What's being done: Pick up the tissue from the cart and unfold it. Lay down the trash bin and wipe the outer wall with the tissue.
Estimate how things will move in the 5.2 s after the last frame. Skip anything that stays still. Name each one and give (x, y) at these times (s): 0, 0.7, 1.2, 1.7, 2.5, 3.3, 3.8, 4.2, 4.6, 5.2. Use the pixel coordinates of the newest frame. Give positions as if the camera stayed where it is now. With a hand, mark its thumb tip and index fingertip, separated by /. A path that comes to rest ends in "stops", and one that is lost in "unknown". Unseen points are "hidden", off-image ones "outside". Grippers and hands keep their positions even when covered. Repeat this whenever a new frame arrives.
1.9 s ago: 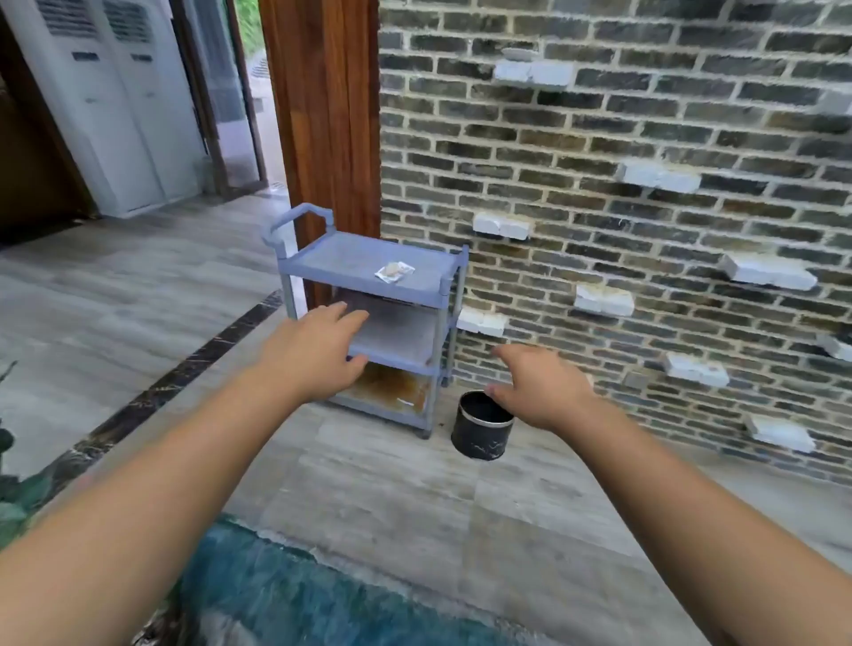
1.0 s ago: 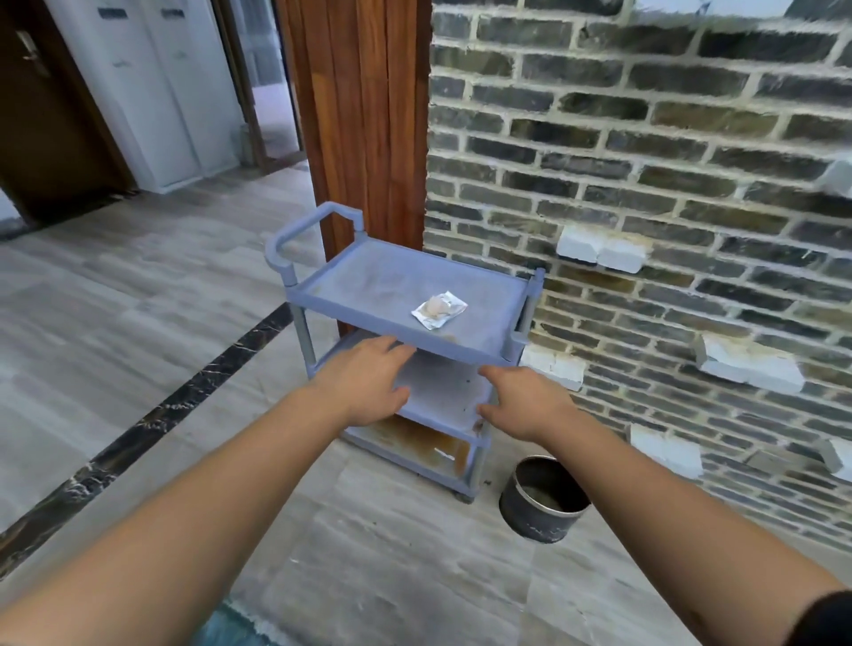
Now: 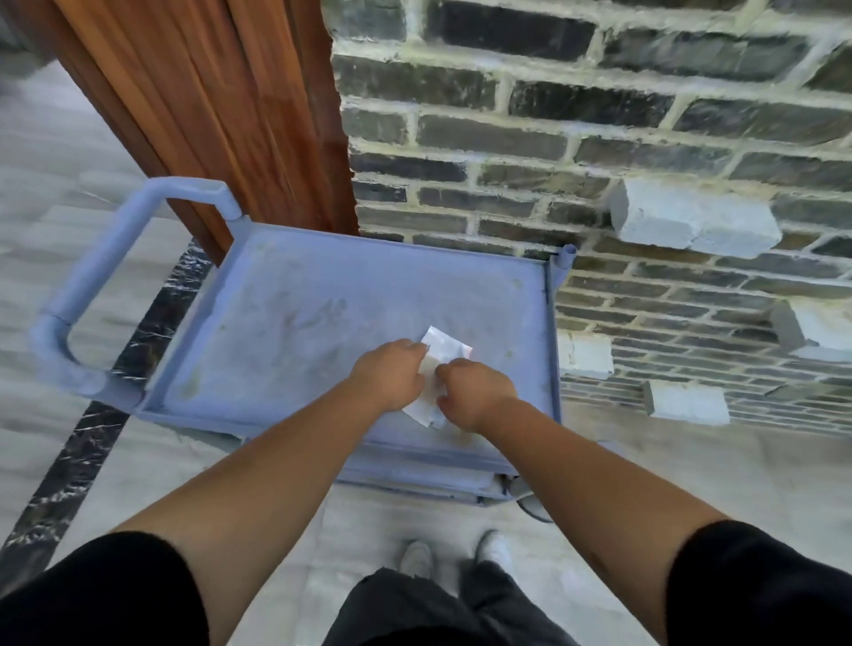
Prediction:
white tissue: (430, 372) (444, 366) (599, 366) (822, 492) (703, 542) (616, 500) (629, 490) (625, 491) (625, 494) (587, 514)
black trash bin with silver rim: (531, 505) (531, 505) (531, 505) (531, 505) (531, 505) (563, 482) (568, 523) (559, 517) (557, 513) (565, 514)
left hand: (419, 373)/(422, 351) (431, 356)/(436, 358) (589, 351)/(604, 334) (850, 502)/(809, 499) (701, 551)/(704, 539) (589, 525)/(581, 522) (592, 522)/(590, 522) (583, 491)/(579, 475) (587, 500)/(583, 469) (581, 540)/(575, 509)
right hand: (444, 394)/(442, 381) (450, 372)/(454, 373) (633, 360)/(630, 364) outside (722, 546)/(715, 536) (625, 505)/(627, 504) (637, 498)/(641, 497) (634, 498)/(634, 494) (631, 502)/(627, 490) (597, 535)/(588, 516)

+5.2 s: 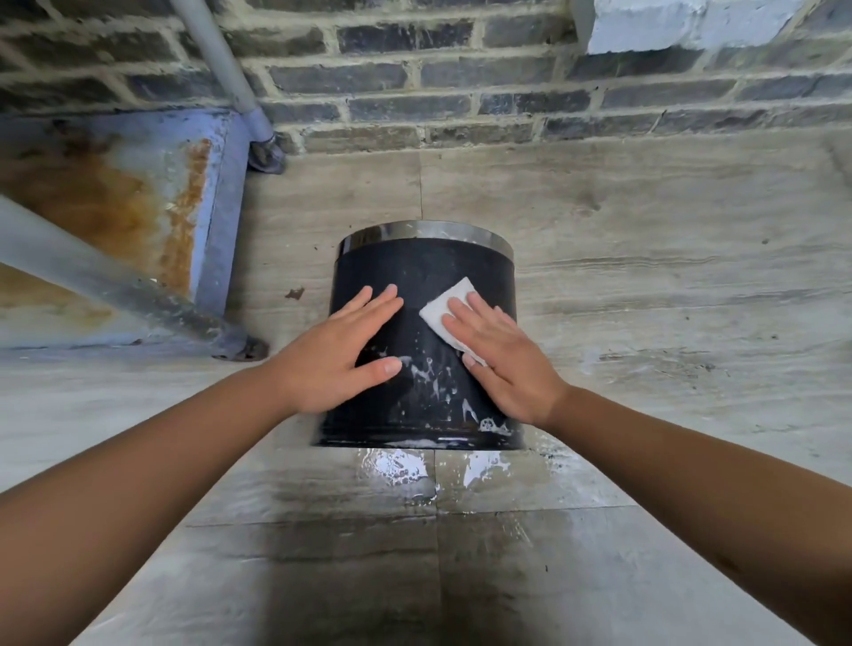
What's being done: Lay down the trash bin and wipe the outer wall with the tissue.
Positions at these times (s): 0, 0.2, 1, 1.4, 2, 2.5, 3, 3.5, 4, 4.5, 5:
white tissue: (454, 316) (441, 362) (388, 331) (389, 463) (541, 275) (458, 411) (508, 344) (443, 483) (542, 323) (429, 421) (532, 368)
black trash bin with silver rim: (422, 336) (420, 335) (427, 340) (430, 337) (433, 337) (422, 333) (426, 335) (431, 333) (412, 328) (403, 324) (420, 333)
left hand: (401, 362)/(401, 295) (396, 368)/(394, 299) (354, 280)/(366, 272) (369, 299)/(370, 279) (437, 299)/(434, 256) (403, 304)/(406, 264) (419, 305)/(421, 265) (428, 308)/(431, 267) (374, 306)/(378, 264) (350, 305)/(356, 264) (388, 294)/(394, 262)
right hand: (466, 350)/(446, 312) (467, 395)/(438, 362) (410, 351)/(390, 333) (415, 473)/(393, 461) (543, 283)/(530, 272) (473, 441)/(448, 404) (516, 351)/(479, 336) (461, 498)/(435, 481) (557, 322)/(537, 306) (447, 453)/(420, 421) (533, 355)/(516, 356)

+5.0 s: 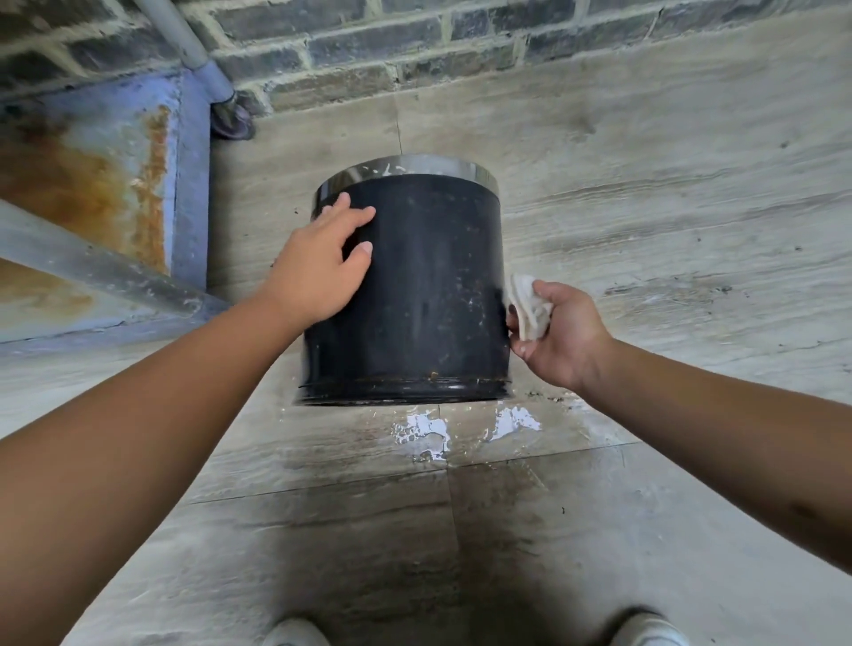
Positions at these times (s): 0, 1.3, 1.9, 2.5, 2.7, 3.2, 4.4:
white tissue: (528, 306) (485, 204) (486, 218) (405, 401) (482, 348) (391, 386) (329, 490)
black trash bin with silver rim: (406, 282) (376, 255) (403, 292) (416, 285) (423, 289) (443, 285) (374, 298)
left hand: (363, 241)/(367, 207) (400, 7)/(341, 94) (407, 216)/(439, 184) (413, 210)/(450, 170) (428, 210)/(460, 172) (470, 208)/(492, 187) (350, 237)/(359, 180)
right hand: (529, 292)/(511, 296) (509, 188)/(474, 181) (504, 206)/(480, 183) (431, 432)/(394, 409) (483, 331)/(429, 354) (421, 415)/(400, 406) (356, 500)/(315, 477)

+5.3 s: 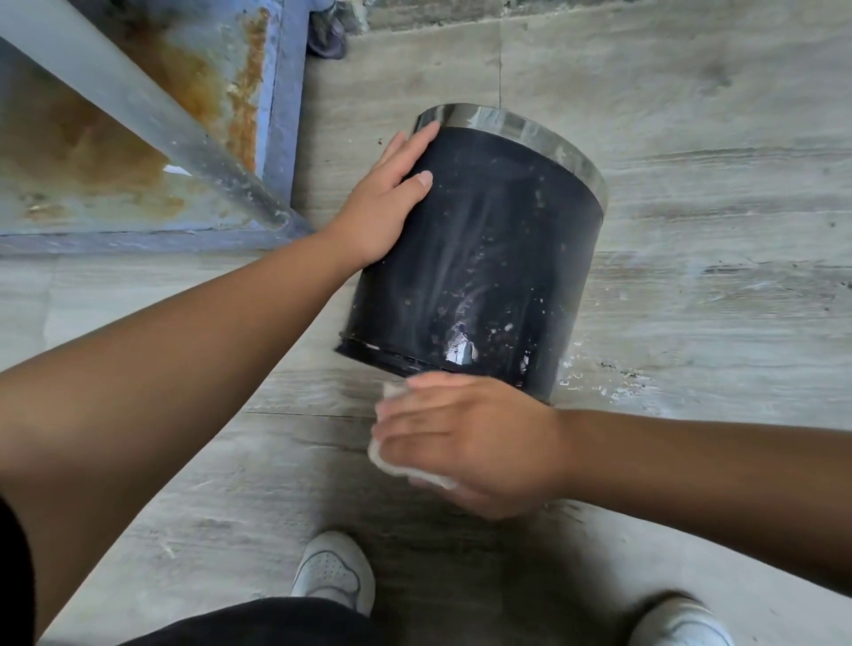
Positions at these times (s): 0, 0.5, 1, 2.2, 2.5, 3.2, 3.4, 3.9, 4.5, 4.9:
white tissue: (394, 440) (559, 203) (474, 387) (509, 458) (619, 272) (582, 409) (609, 307) (538, 454) (620, 283) (497, 350)
black trash bin with silver rim: (473, 253) (465, 270) (493, 273) (471, 271) (458, 269) (454, 267) (456, 262) (449, 256) (491, 278) (478, 274)
left hand: (426, 180)/(436, 129) (416, 199)/(400, 155) (418, 216)/(405, 178) (487, 236)/(501, 175) (456, 228)/(465, 169) (444, 225)/(449, 166) (448, 225)/(447, 166) (433, 221)/(431, 162) (507, 248)/(511, 190) (458, 228)/(472, 188)
right hand: (413, 463)/(382, 439) (562, 223)/(545, 191) (490, 426)/(457, 390) (520, 445)/(481, 451) (616, 268)/(572, 247) (592, 392)/(548, 395) (613, 286)/(582, 271) (542, 468)/(507, 420) (616, 283)/(588, 247) (509, 383)/(474, 350)

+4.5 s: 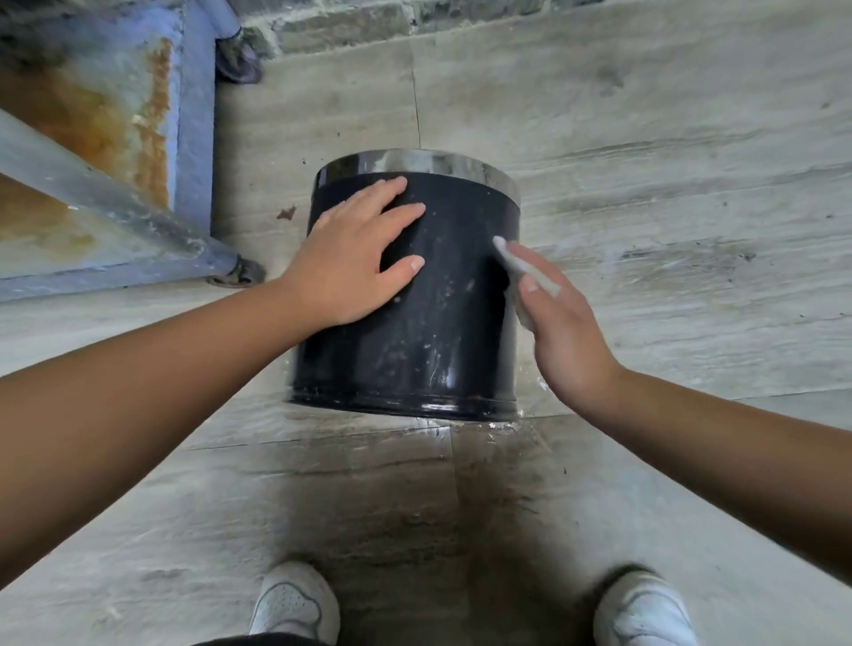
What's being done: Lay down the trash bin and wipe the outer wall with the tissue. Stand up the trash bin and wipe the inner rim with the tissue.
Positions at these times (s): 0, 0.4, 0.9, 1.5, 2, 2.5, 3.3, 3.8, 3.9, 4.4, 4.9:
white tissue: (523, 277) (415, 354) (526, 353) (590, 301) (638, 323) (612, 293) (698, 165) (514, 421) (550, 341) (608, 56) (541, 65)
black trash bin with silver rim: (410, 285) (398, 282) (417, 281) (417, 281) (411, 291) (423, 245) (536, 187) (520, 197) (514, 193) (431, 87) (445, 104)
left hand: (417, 255)/(417, 198) (370, 240)/(380, 199) (428, 371)/(456, 347) (517, 374)/(507, 350) (498, 236)/(495, 231) (531, 164)/(520, 133) (449, 109)/(446, 73) (434, 132)/(425, 101) (437, 124)/(425, 89) (431, 160)/(412, 142) (380, 174)/(398, 138)
right hand: (518, 277)/(491, 246) (426, 386)/(397, 357) (534, 310)/(497, 334) (611, 249)/(578, 273) (670, 280)/(639, 288) (639, 265)/(619, 261) (715, 145)/(692, 115) (521, 398)/(482, 386) (568, 322)/(525, 308) (626, 27)/outside outside/(504, 8)

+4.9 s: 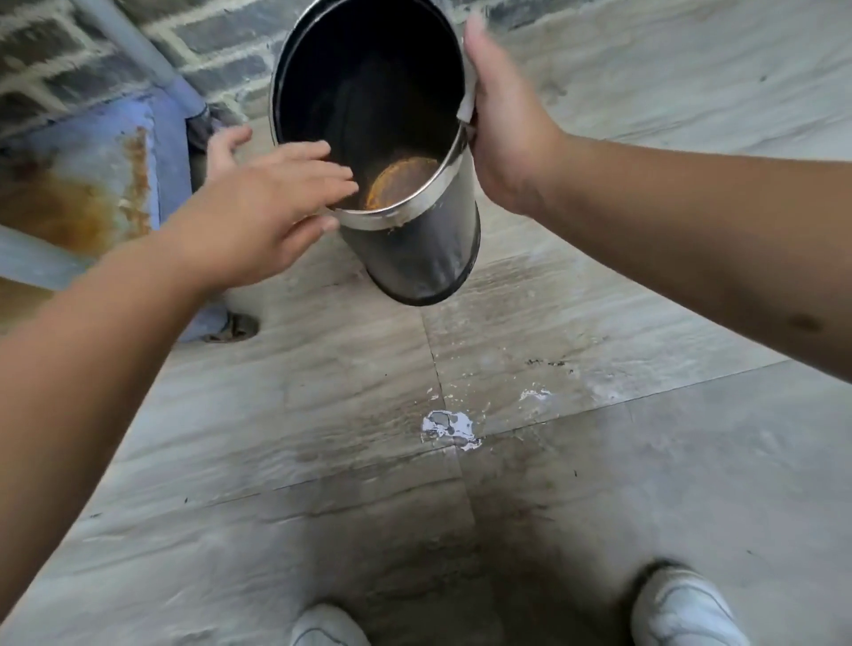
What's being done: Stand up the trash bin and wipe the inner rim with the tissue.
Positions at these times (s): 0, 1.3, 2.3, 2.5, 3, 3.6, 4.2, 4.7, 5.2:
white tissue: (467, 96) (492, 118) (486, 127) (460, 134) (436, 125) (463, 119) (472, 107) (486, 174) (504, 167)
black trash bin with silver rim: (389, 144) (393, 118) (377, 172) (374, 146) (365, 134) (367, 135) (375, 144) (381, 131) (365, 147)
left hand: (335, 218)/(348, 183) (368, 161)/(360, 169) (363, 248)/(362, 188) (397, 196)/(383, 145) (309, 206)/(315, 182) (426, 192)/(406, 205) (311, 176)/(308, 186) (408, 153)/(394, 182) (282, 184)/(282, 174)
right hand: (464, 35)/(425, 53) (490, 49)/(482, 62) (481, 66)/(475, 75) (445, 103)/(479, 90) (415, 114)/(452, 88) (451, 153)/(463, 102) (463, 135)/(468, 91) (475, 192)/(458, 165) (507, 167)/(489, 146)

